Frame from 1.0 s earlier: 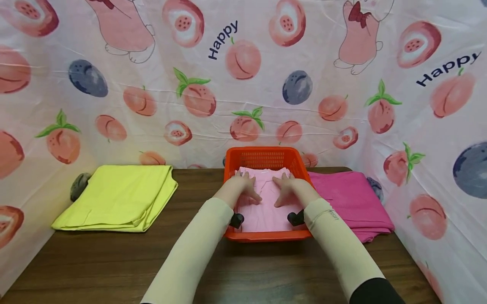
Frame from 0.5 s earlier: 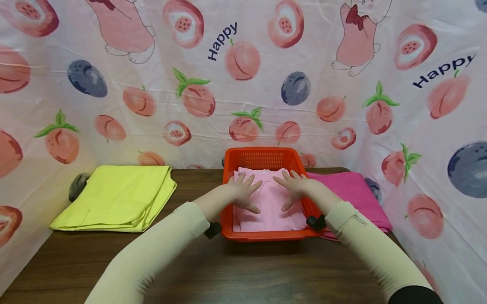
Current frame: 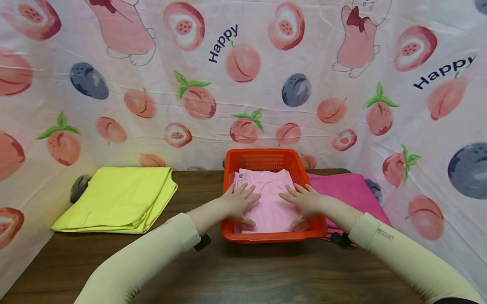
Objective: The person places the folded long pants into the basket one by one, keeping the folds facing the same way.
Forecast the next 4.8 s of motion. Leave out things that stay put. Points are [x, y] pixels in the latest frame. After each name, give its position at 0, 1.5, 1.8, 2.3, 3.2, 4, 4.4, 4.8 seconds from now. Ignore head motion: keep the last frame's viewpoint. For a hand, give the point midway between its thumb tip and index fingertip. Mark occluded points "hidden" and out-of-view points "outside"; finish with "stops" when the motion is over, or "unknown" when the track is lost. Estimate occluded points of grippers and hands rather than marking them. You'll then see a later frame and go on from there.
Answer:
left hand: [250, 210] [245, 218] [245, 218] [247, 219] [256, 206] [276, 203] [288, 204] [304, 204]
right hand: [276, 209] [277, 216] [277, 217] [276, 219] [285, 207] [303, 197] [315, 200] [327, 204]

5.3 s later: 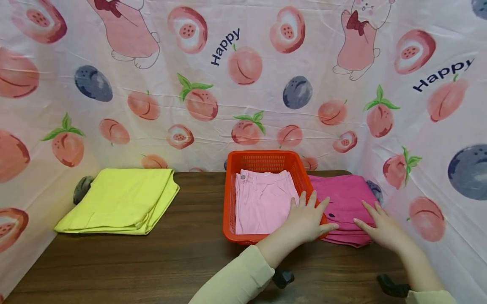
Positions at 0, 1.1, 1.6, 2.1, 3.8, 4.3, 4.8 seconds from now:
folded magenta pants: [348, 205] [348, 205] [348, 205] [348, 205] [357, 206] [361, 203] [367, 198]
left hand: [324, 211] [353, 213] [350, 225] unknown
right hand: [347, 210] [373, 205] [370, 202] [371, 200] [371, 208] [372, 206] [375, 206]

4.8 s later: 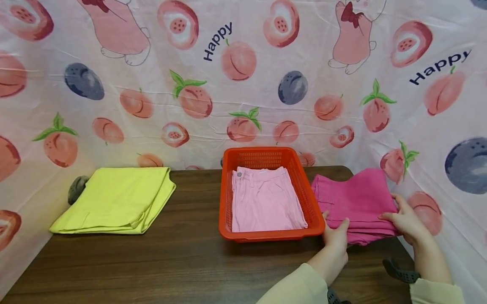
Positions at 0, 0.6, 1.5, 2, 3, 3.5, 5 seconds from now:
folded magenta pants: [356, 203] [359, 205] [369, 192] [377, 181] [381, 159] [365, 158] [332, 173]
left hand: [328, 213] [331, 217] [338, 207] [342, 198] [336, 174] [320, 169] [290, 163]
right hand: [372, 203] [373, 200] [381, 185] [388, 176] [395, 163] [377, 163] [358, 169]

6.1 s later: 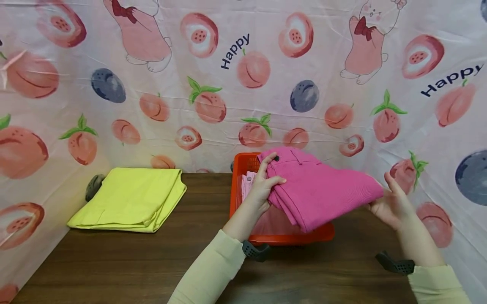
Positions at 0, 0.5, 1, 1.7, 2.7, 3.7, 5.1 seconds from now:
folded magenta pants: [319, 187] [315, 191] [308, 191] [300, 195] [294, 192] [283, 187] [277, 195]
left hand: [273, 165] [271, 166] [269, 162] [260, 166] [244, 162] [247, 169] [244, 178]
right hand: [364, 175] [336, 174] [320, 179] [321, 176] [312, 166] [294, 164] [286, 177]

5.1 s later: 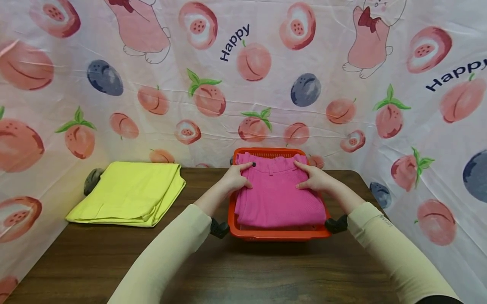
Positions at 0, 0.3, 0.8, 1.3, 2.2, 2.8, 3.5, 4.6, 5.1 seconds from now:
left hand: [244, 174] [245, 174] [246, 176] [247, 176] [250, 202] [250, 206] [251, 200] [257, 174] [256, 177]
right hand: [286, 173] [285, 174] [283, 176] [283, 182] [285, 208] [284, 215] [283, 209] [271, 173] unknown

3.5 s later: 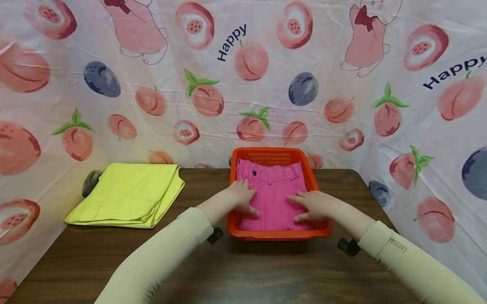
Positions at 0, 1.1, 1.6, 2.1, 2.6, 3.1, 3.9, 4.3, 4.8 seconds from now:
left hand: [250, 200] [256, 174] [255, 176] [255, 178] [255, 179] [255, 179] [255, 178] [253, 175] [250, 172]
right hand: [282, 208] [269, 173] unknown

